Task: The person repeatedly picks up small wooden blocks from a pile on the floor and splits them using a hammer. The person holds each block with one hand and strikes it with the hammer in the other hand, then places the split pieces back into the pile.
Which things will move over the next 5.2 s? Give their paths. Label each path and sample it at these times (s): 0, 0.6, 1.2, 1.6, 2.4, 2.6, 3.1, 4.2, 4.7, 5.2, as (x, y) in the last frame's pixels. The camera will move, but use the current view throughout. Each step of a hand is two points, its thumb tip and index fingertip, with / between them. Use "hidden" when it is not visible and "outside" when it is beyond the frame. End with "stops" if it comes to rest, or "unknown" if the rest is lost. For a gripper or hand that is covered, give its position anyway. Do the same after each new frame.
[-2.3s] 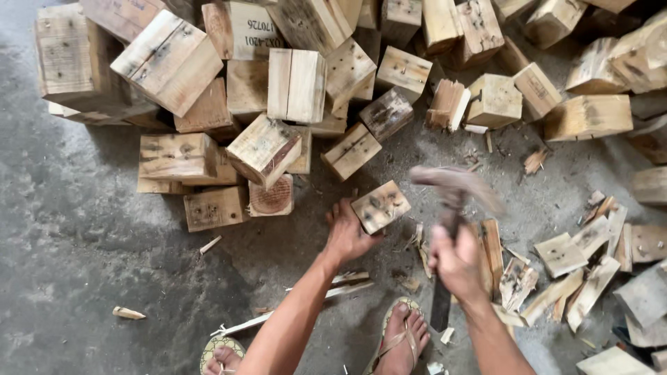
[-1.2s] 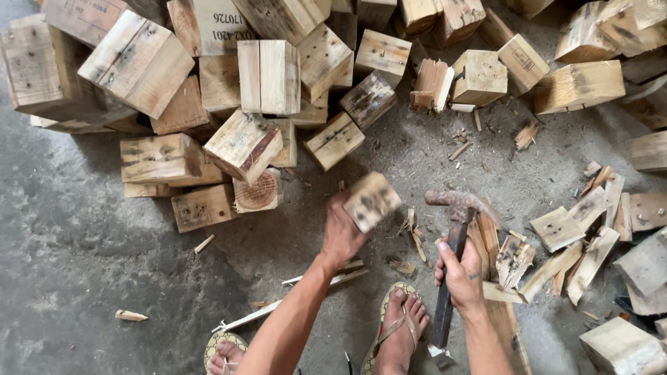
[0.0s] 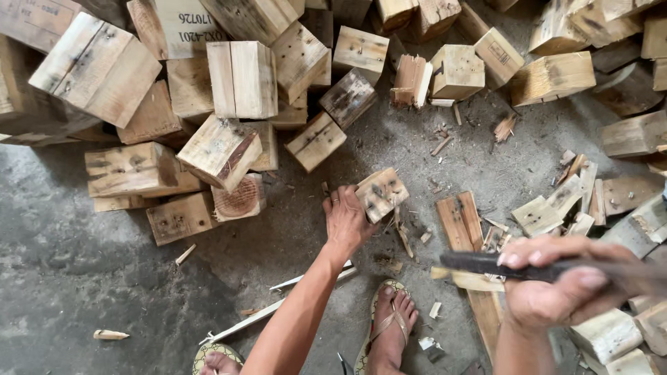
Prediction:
claw hammer: (563, 271) (563, 285) (547, 286) (504, 230) (403, 219) (465, 216) (446, 217) (548, 276) (550, 245) (531, 267)
left hand: (375, 226)/(354, 188) (377, 224)/(352, 187) (375, 223)/(344, 183) (379, 225)/(352, 183) (381, 221)/(355, 181) (387, 219)/(361, 180) (375, 209)/(349, 171) (379, 209)/(353, 172) stops
right hand: (547, 265)/(542, 251) (525, 263)/(520, 258) (489, 262)/(491, 255) (470, 251)/(476, 242) (409, 236)/(413, 227) (446, 227)/(452, 229) (426, 228)/(432, 216) (467, 224)/(475, 225) (541, 268)/(543, 263) (449, 241)/(459, 240)

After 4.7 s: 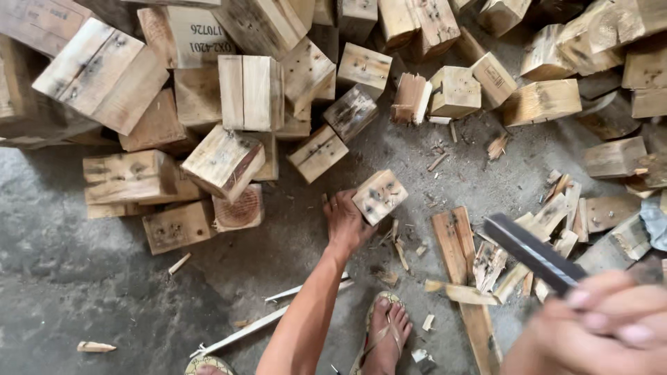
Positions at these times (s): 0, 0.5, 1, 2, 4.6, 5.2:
claw hammer: (552, 266) (529, 283) (456, 246) (401, 216) (364, 278) (364, 278)
weathered wooden block with nails: (379, 197) (381, 199) (373, 193) (352, 189) hidden (277, 209)
wooden block cracked down the middle: hidden hidden hidden hidden (530, 172) (490, 190)
left hand: (379, 222)/(354, 184) (381, 223)/(357, 183) (360, 188)/(375, 196) (361, 220)/(330, 181) unknown
right hand: (545, 287)/(546, 283) (451, 257)/(461, 256) (429, 256)/(436, 258) (386, 221)/(400, 202) (581, 169)/(543, 141) (540, 205)/(506, 181)

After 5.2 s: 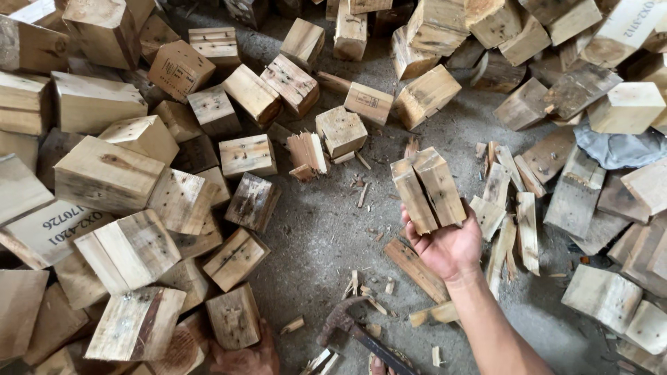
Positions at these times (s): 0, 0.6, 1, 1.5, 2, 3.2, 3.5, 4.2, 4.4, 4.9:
wooden block cracked down the middle: (428, 191) (438, 197) (439, 201) (525, 213) (531, 245) stops
orange-brown wooden block: (492, 19) (492, 19) (492, 19) (492, 19) (492, 19) (494, 13) (495, 18) (477, 55) (463, 97) (303, 292)
stamped wooden block with rounded corners: outside outside outside outside outside hidden hidden (523, 17) (482, 64) (436, 175)
left hand: (259, 316)/(220, 315) (265, 317)/(204, 335) (264, 317)/(205, 335) (266, 335)/(230, 328) (275, 260)/(247, 231) (270, 264)/(249, 243) (272, 262)/(250, 240) (273, 250)/(248, 226) (272, 250)/(246, 227) (269, 254)/(248, 231)
right hand: (461, 197)/(420, 190) (467, 221)/(418, 218) (474, 226)/(416, 226) (528, 250)/(482, 243) (453, 142)/(465, 124) (499, 45)/outside (512, 52)/outside (525, 53)/(507, 40) (494, 125)/(481, 108) (431, 175)/(444, 163)

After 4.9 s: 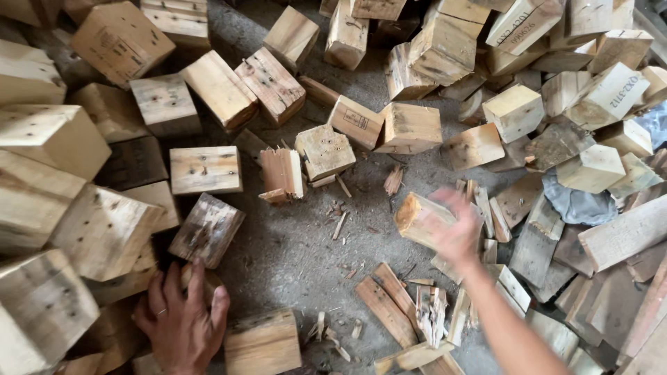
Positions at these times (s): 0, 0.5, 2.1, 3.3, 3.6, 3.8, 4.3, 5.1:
stamped wooden block with rounded corners: (425, 221) (316, 290) stops
pale yellow wooden block: hidden hidden hidden (435, 50) (447, 222) (307, 287) (252, 299) (252, 299)
left hand: (223, 292)/(198, 261) (222, 292)/(197, 266) (220, 287)/(197, 265) (227, 293)/(207, 268) (223, 296)/(204, 268) (210, 296)/(196, 267) (217, 289)/(201, 261) (234, 305)/(200, 269)
right hand: (416, 215)/(431, 204) (472, 135)/(538, 87) (122, 98)/(128, 67) (426, 64)/(467, 33) (493, 281)/(478, 226) (327, 322)/(332, 255) outside/(353, 352) (483, 220)/(524, 196)

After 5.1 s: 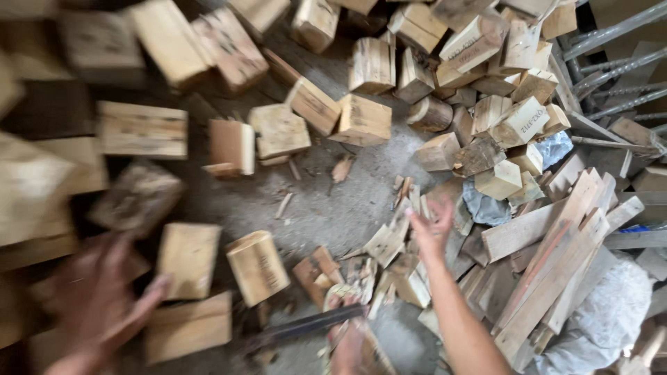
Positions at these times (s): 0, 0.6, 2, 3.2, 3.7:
dark stained wooden block: (479, 154) (479, 154) (288, 312) (281, 172) (281, 177)
pale wooden block with printed code: (521, 122) (521, 122) (227, 204) (216, 231) (216, 231)
cream wooden block: (498, 180) (498, 180) hidden (491, 188) (492, 193)
left hand: (167, 274)/(130, 235) (409, 162)/(413, 123) (240, 214)/(190, 184) (309, 201)/(300, 169) (396, 205)/(406, 180)
right hand: (412, 212)/(446, 195) (470, 147)/(536, 137) (314, 342)/(291, 274) (463, 181)/(489, 149) (468, 186)/(490, 163)

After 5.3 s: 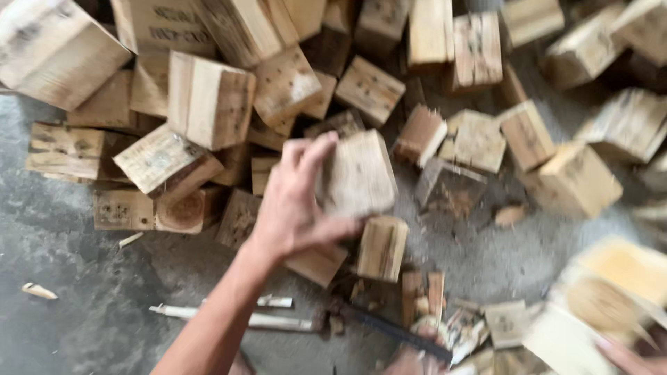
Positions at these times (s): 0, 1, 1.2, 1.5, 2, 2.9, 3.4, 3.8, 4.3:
grey-brown smooth wooden block: (354, 175) (364, 147) (344, 147) (330, 154) (350, 139) (339, 128) stops
rough-sawn brown wooden block: hidden outside outside outside outside hidden hidden (405, 218) (238, 171)
left hand: (368, 226)/(334, 139) (349, 179)/(326, 127) (323, 175)/(296, 144) (299, 181)/(280, 162) (324, 166)/(304, 144) (328, 161)/(317, 141) (263, 212)/(263, 202) (373, 315)/(347, 240) (217, 197)/(205, 177)

